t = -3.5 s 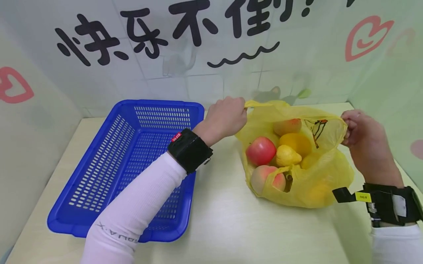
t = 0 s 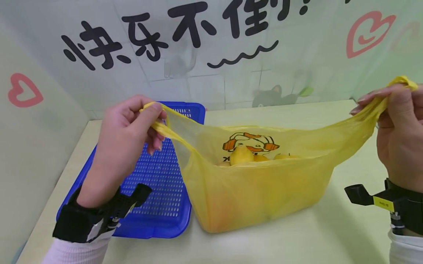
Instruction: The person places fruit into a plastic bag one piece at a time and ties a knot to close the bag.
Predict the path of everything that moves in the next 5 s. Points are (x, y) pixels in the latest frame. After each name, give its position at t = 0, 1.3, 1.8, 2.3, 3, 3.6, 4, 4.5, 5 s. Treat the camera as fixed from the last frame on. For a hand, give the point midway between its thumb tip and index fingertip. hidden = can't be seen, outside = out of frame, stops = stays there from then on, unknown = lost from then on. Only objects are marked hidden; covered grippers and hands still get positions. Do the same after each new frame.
yellow plastic bag of fruit: (261, 180) (259, 197) (257, 198) (263, 193) (265, 193) (265, 195) (266, 193) (266, 186) (264, 188)
left hand: (164, 112) (217, 171) (215, 171) (208, 167) (217, 169) (225, 182) (231, 150) (220, 139) (220, 130)
right hand: (373, 95) (293, 178) unknown

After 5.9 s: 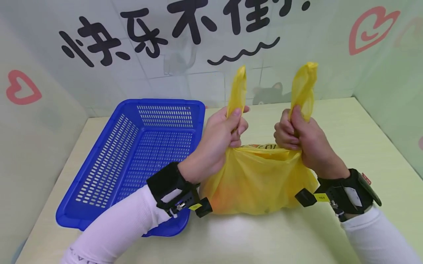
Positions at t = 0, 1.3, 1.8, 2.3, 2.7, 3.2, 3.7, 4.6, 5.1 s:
left hand: (242, 111) (248, 112) (254, 115) (261, 119) (257, 116) (252, 110) (249, 121) (249, 122) (237, 117)
right hand: (288, 120) (269, 121) (264, 121) (254, 123) (251, 122) (258, 114) (262, 106) (258, 108) (255, 120)

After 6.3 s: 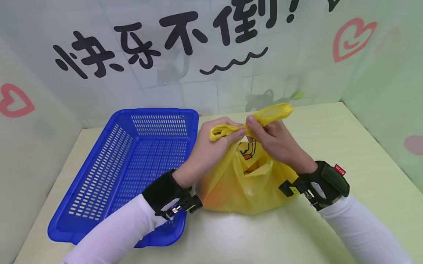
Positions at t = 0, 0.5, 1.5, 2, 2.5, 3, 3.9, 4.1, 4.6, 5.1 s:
left hand: (242, 131) (242, 128) (243, 132) (241, 138) (240, 141) (238, 139) (225, 132) (229, 131) (234, 123) (232, 121)
right hand: (243, 128) (248, 123) (245, 125) (245, 130) (245, 147) (245, 145) (238, 126) (237, 124) (235, 123) (240, 134)

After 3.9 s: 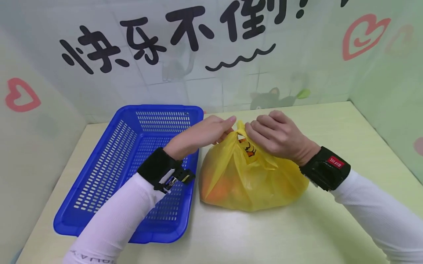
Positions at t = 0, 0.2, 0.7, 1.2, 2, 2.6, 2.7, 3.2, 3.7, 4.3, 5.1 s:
left hand: (230, 130) (234, 129) (240, 121) (238, 119) (235, 117) (218, 124) (217, 124) (210, 127) (206, 131) (205, 131) (198, 135)
right hand: (244, 125) (243, 122) (241, 121) (246, 132) (258, 115) (274, 130) (274, 130) (278, 135) (275, 138) (276, 141) (280, 149)

